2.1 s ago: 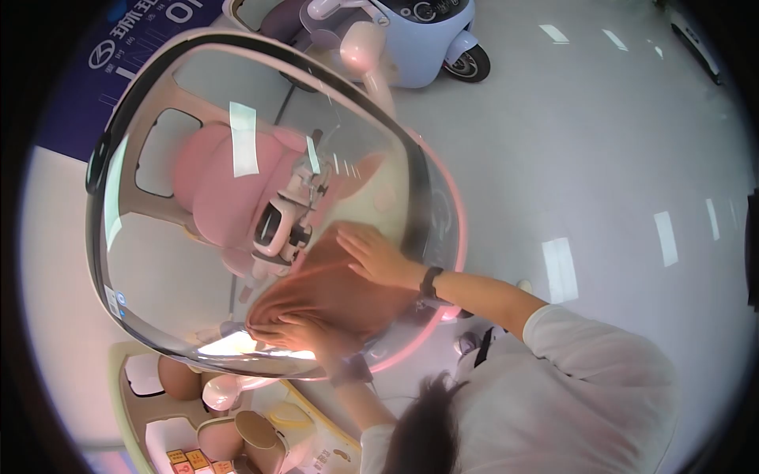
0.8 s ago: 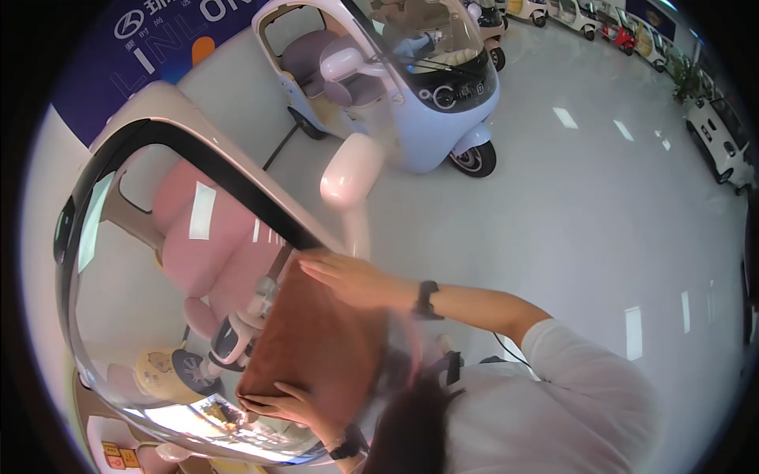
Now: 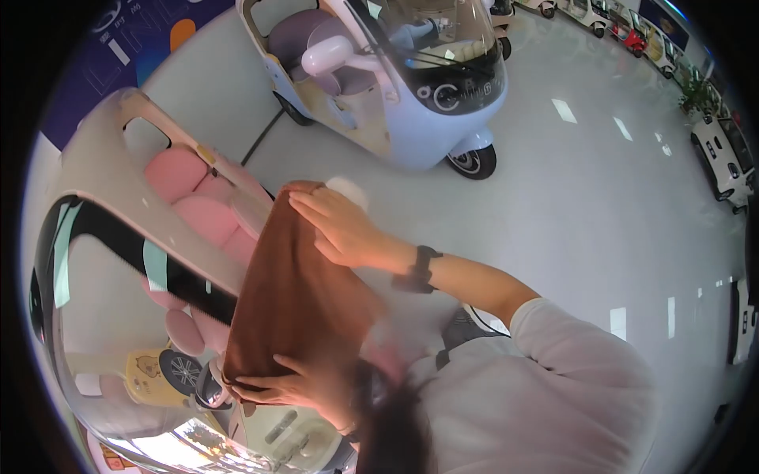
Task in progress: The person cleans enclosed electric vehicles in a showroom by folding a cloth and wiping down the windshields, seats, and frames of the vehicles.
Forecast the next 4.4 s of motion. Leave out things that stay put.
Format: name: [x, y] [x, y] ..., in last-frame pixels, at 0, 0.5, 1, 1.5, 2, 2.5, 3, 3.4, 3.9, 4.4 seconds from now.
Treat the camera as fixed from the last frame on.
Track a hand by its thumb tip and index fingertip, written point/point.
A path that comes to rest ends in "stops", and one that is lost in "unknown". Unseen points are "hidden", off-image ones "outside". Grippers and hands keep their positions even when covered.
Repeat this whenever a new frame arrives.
brown cleaning cloth: [294, 299] [401, 179] [525, 91] [565, 85] [577, 81] [519, 37] outside outside outside [481, 45]
left hand: [275, 353]/[236, 381] [327, 218]/[287, 229] [446, 83]/[437, 65] [513, 78]/[512, 73] [548, 66]/[550, 66] [503, 30]/[501, 27] outside outside outside [492, 56]/[492, 58]
right hand: [318, 236]/[297, 200] [464, 168]/[450, 135] [565, 103]/[564, 80] [595, 97]/[592, 82] [602, 96]/[606, 88] [545, 56]/[544, 57] outside outside outside [464, 31]/[459, 30]

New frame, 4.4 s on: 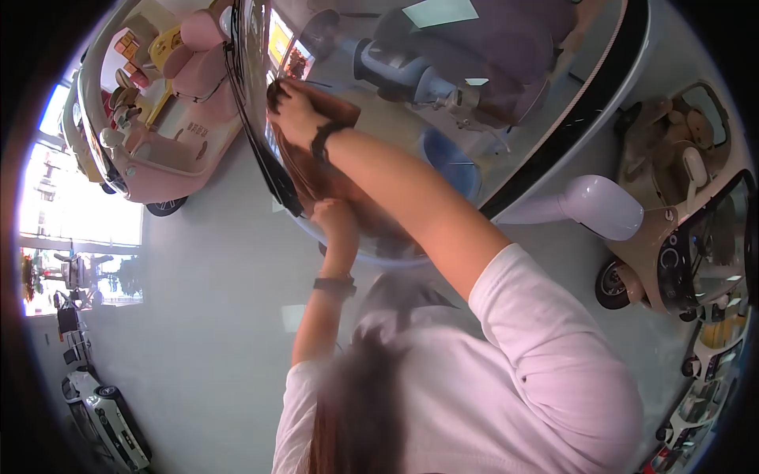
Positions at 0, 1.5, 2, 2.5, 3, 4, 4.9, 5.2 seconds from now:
brown cleaning cloth: [326, 178] [425, 208] [466, 240] [636, 276] [668, 265] [695, 345] [714, 331] [706, 335]
left hand: [335, 212]/[328, 212] [385, 187]/[362, 160] [434, 210]/[426, 184] [652, 247]/[660, 232] [679, 253]/[682, 245] [710, 333]/[712, 329] [718, 324]/[720, 323] [716, 335]/[717, 335]
right hand: [281, 124]/[274, 114] [460, 221]/[478, 201] [494, 282]/[505, 260] [610, 347]/[621, 337] unknown

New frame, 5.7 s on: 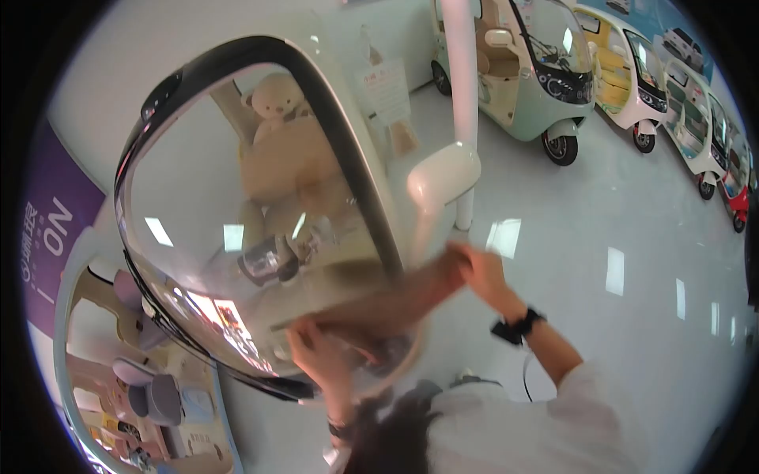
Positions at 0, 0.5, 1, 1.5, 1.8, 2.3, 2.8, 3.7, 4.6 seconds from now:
brown cleaning cloth: [385, 306] [305, 226] [370, 317] [308, 314] [276, 287] [300, 345] [358, 368] [511, 213] [681, 195]
left hand: [305, 322]/[308, 323] [283, 322]/[280, 321] [344, 374]/[353, 381] [267, 351]/[280, 352] [266, 349]/[280, 350] [289, 400]/[304, 405] [285, 386]/[286, 384] [436, 145]/[425, 142] [668, 169]/[672, 169]
right hand: [459, 263]/[452, 244] [288, 184]/[261, 146] [366, 317]/[341, 297] [341, 255]/[320, 240] [227, 243]/[207, 220] [275, 356]/[254, 348] [395, 368]/[389, 358] [565, 243]/[560, 242] [690, 238]/[686, 238]

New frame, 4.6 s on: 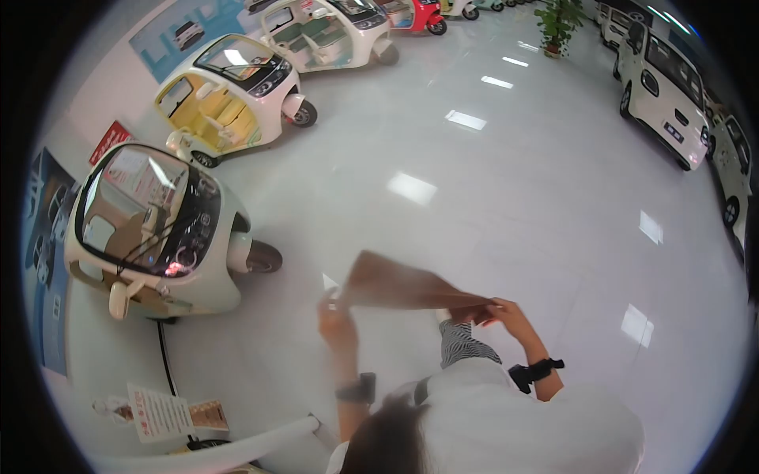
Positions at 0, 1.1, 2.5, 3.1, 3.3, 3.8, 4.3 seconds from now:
brown cleaning cloth: [403, 288] [319, 96] [288, 51] [293, 44] [295, 40] [301, 35] [298, 30]
left hand: [341, 306]/[345, 292] [297, 101]/[296, 101] [285, 53]/[287, 54] [291, 44]/[292, 45] [294, 41]/[295, 43] [299, 36]/[301, 37] [294, 32]/[295, 33]
right hand: [488, 305]/[480, 306] [339, 87]/[343, 89] [289, 50]/[289, 50] [294, 43]/[294, 43] [296, 39]/[296, 38] [303, 33]/[303, 34] [300, 28]/[301, 29]

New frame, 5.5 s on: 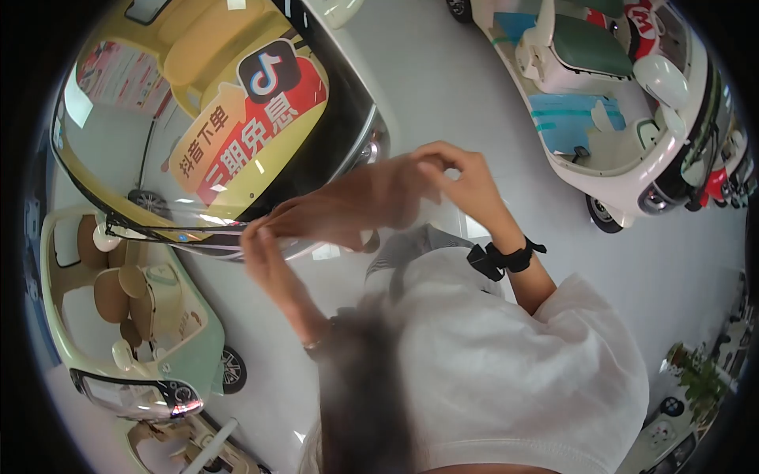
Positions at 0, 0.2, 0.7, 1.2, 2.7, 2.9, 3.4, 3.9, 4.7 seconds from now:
brown cleaning cloth: [353, 204] [324, 202] [287, 164] [249, 77] [243, 58] [242, 61] [248, 76] [303, 133] [191, 6]
left hand: [261, 228]/[264, 219] [211, 254]/[213, 244] [180, 219]/[180, 220] [141, 141]/[132, 150] [170, 109]/[147, 118] [169, 111]/[147, 117] [168, 131]/[164, 138] [244, 187]/[237, 179] [84, 94]/[90, 86]
right hand: [421, 170]/[415, 162] [436, 149]/[431, 148] [408, 88]/[393, 91] outside outside outside outside [364, 57]/[363, 53] unknown

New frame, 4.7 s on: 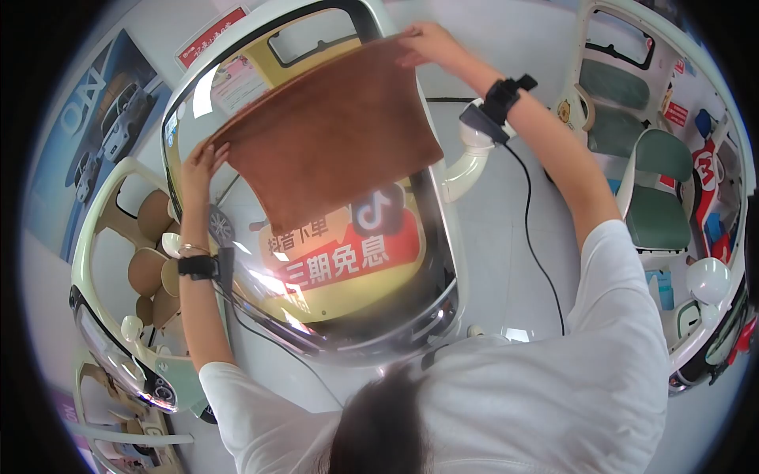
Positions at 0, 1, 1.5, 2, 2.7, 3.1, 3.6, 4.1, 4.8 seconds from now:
brown cleaning cloth: [332, 133] [348, 173] [325, 79] [302, 54] [367, 242] [381, 289] [383, 311] [401, 337] [524, 381]
left hand: [211, 145]/[218, 137] [309, 199]/[320, 171] [296, 100]/[292, 73] [284, 64]/[273, 44] [365, 260]/[346, 243] [381, 318]/[365, 304] [355, 320]/[345, 313] [374, 339]/[370, 332] [499, 383]/[498, 374]
right hand: [398, 41]/[397, 41] [397, 173]/[383, 147] [353, 81]/[348, 47] [318, 41]/[324, 12] [379, 246]/[368, 223] [395, 281]/[380, 268] [403, 293]/[396, 274] [436, 321]/[443, 315] [546, 392]/[548, 390]

